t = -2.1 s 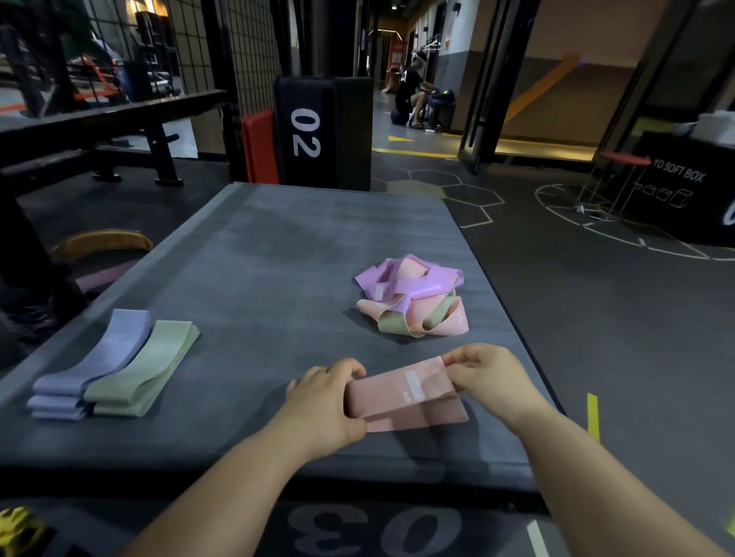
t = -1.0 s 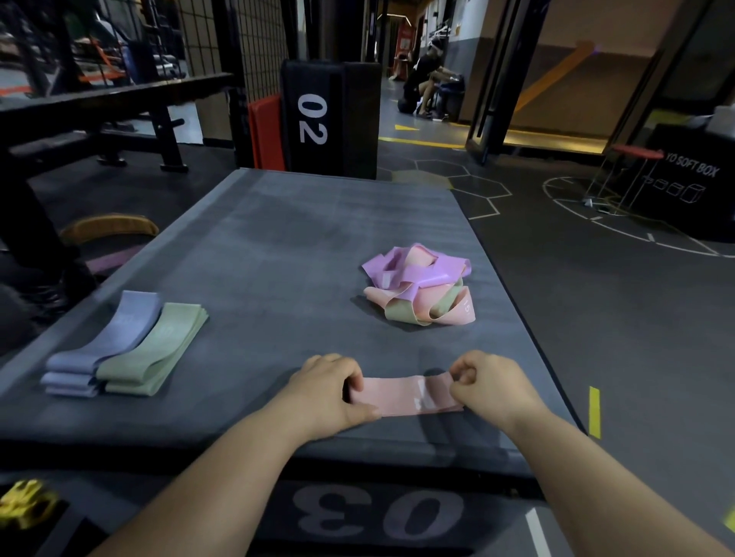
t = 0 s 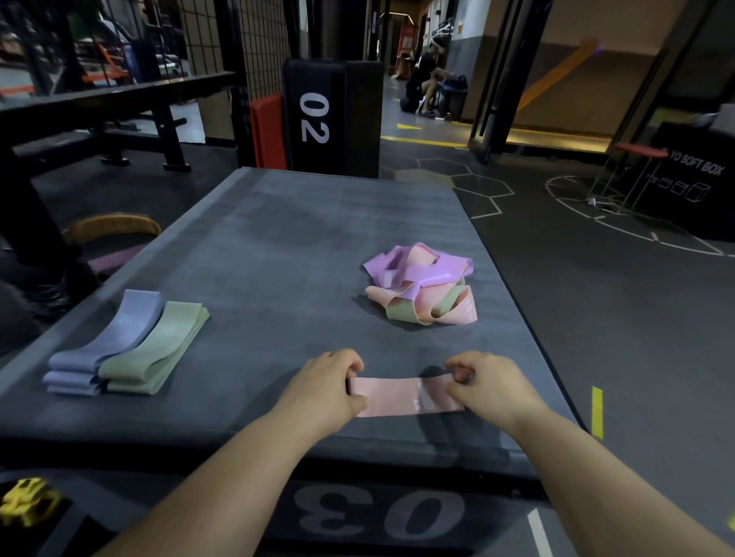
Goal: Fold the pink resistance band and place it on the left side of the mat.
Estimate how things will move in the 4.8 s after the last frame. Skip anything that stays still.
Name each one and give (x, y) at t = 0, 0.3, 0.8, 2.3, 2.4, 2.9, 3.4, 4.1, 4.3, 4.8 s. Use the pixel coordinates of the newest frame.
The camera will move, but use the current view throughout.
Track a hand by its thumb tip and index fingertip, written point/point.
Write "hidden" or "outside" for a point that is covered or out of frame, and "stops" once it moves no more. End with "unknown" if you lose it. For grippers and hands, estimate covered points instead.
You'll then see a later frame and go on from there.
pink resistance band: (404, 396) (406, 396) (407, 391) (415, 383) (415, 386) (412, 387) (414, 387) (413, 382) (401, 384) (289, 364)
left hand: (365, 395)/(363, 363) (366, 394)/(357, 363) (365, 392)/(355, 375) (400, 401)/(401, 373) (394, 399)/(403, 364) (387, 401)/(395, 364) (387, 391)/(379, 387) (381, 388)/(372, 382) (369, 393)/(357, 386) (257, 386)/(243, 392)
right hand: (453, 386)/(443, 363) (453, 386)/(444, 372) (455, 378)/(450, 372) (458, 367)/(437, 341) (458, 368)/(433, 341) (436, 375)/(438, 344) (463, 361)/(440, 344) (454, 355)/(460, 365) (440, 350)/(448, 359) (319, 320)/(324, 323)

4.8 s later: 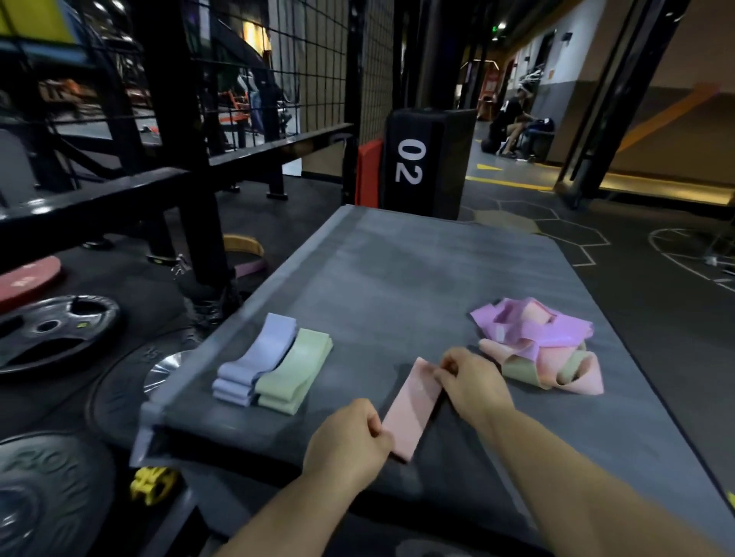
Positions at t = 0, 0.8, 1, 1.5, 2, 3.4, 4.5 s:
pink resistance band: (412, 408) (382, 397) (382, 397) (381, 396) (385, 397) (385, 396) (364, 383)
left hand: (386, 426)/(374, 430) (361, 409)/(348, 412) (361, 409)/(350, 413) (360, 407)/(351, 410) (362, 407)/(353, 410) (374, 456)/(369, 449) (517, 352)/(513, 358)
right hand: (438, 367)/(443, 371) (396, 352)/(396, 352) (396, 352)/(396, 352) (396, 352)/(395, 352) (402, 352)/(401, 352) (385, 377)/(386, 349) (597, 359)/(586, 349)

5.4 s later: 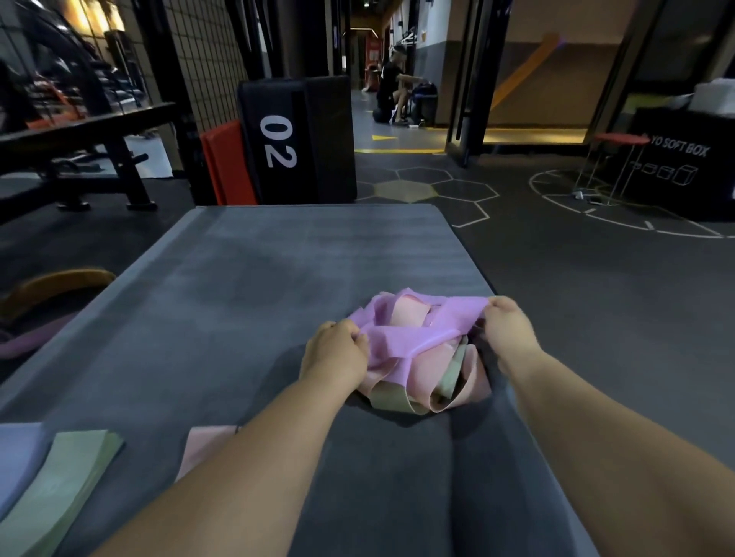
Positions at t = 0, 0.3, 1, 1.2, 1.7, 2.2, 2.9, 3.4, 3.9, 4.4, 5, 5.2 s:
purple resistance band: (420, 331) (442, 315) outside outside (471, 548) outside (501, 540) outside outside (456, 537) outside outside
left hand: (360, 330)/(358, 339) (345, 323)/(337, 344) (326, 555)/outside outside outside/(351, 520) outside (304, 540)/(333, 519) (264, 552)/(290, 481) (284, 530)/(278, 486) (293, 532)/(288, 513) outside (281, 543)/(279, 544)
right hand: (484, 312)/(471, 308) (550, 293)/(529, 295) (605, 483)/(623, 519) (556, 495)/(572, 525) (591, 510)/(554, 481) (588, 552)/(565, 524) (645, 474)/(680, 514) (594, 528)/(612, 554) outside/(600, 541) (621, 522)/(602, 499) (582, 525)/(564, 508) (578, 524)/(566, 496)

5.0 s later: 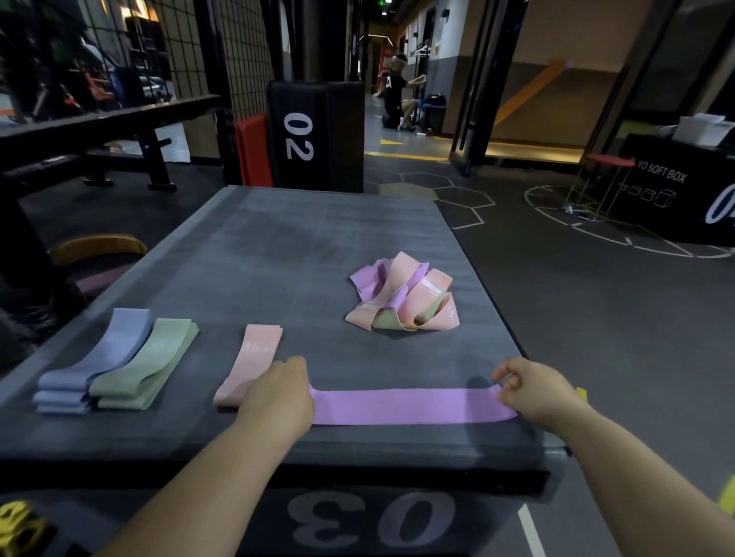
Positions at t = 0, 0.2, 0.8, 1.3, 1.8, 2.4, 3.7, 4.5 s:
purple resistance band: (411, 405) (411, 405) (413, 401) (423, 396) (430, 387) (431, 393) (389, 403) (385, 406)
left hand: (288, 381)/(300, 380) (314, 380)/(313, 379) (390, 381)/(395, 362) (408, 413)/(394, 356) (404, 403)/(395, 357) (393, 405)/(384, 367) (342, 409)/(349, 373) (339, 412)/(347, 383)
right hand: (505, 393)/(496, 384) (502, 390)/(497, 375) (398, 396)/(404, 390) (434, 375)/(434, 383) (447, 365)/(438, 367) (465, 370)/(460, 372) (438, 398)/(438, 404) (438, 412)/(437, 394)

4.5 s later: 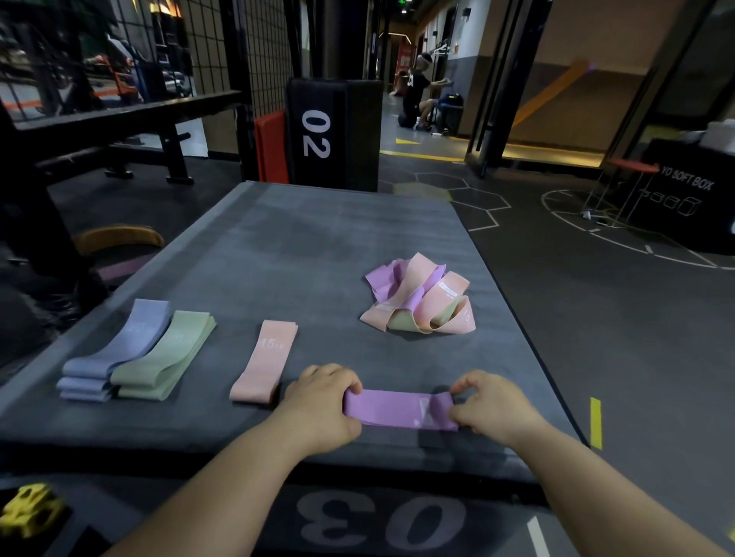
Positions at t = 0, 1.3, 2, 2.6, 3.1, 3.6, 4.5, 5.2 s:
purple resistance band: (400, 409) (414, 387) (424, 399) stops
left hand: (353, 413)/(362, 383) (370, 390)/(360, 386) (372, 408)/(390, 415) (393, 410)/(412, 381) (393, 414)/(405, 379) (392, 414)/(399, 376) (389, 400)/(383, 388) (386, 399)/(377, 398)
right hand: (453, 417)/(453, 399) (467, 388)/(456, 385) (465, 380)/(460, 372) (462, 381)/(442, 354) (452, 394)/(448, 358) (448, 390)/(450, 356) (461, 378)/(463, 366) (463, 375)/(473, 385)

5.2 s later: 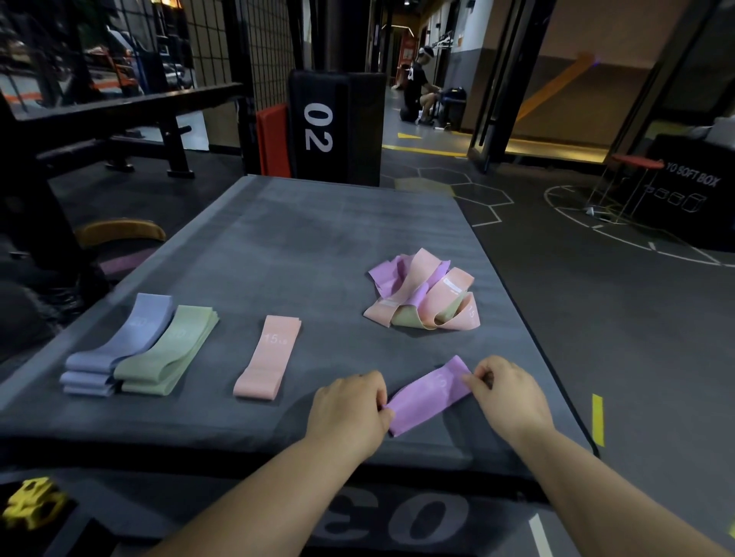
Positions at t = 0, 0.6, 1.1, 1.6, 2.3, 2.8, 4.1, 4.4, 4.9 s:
purple resistance band: (428, 395) (403, 386) (276, 349) (225, 355) (223, 355) (225, 356) (222, 351) (227, 352) (223, 347)
left hand: (391, 396)/(382, 394) (366, 399)/(360, 393) (242, 384)/(233, 388) (192, 384)/(184, 387) (188, 372)/(172, 375) (190, 375)/(182, 373) (258, 419)/(251, 405) (258, 424)/(248, 411) (252, 383)/(249, 400)
right hand: (468, 371)/(478, 382) (450, 365)/(446, 358) (315, 308)/(308, 303) (258, 310)/(249, 308) (261, 308)/(253, 307) (258, 309)/(255, 307) (220, 346)/(235, 318) (246, 343)/(237, 318) (238, 332)/(242, 308)

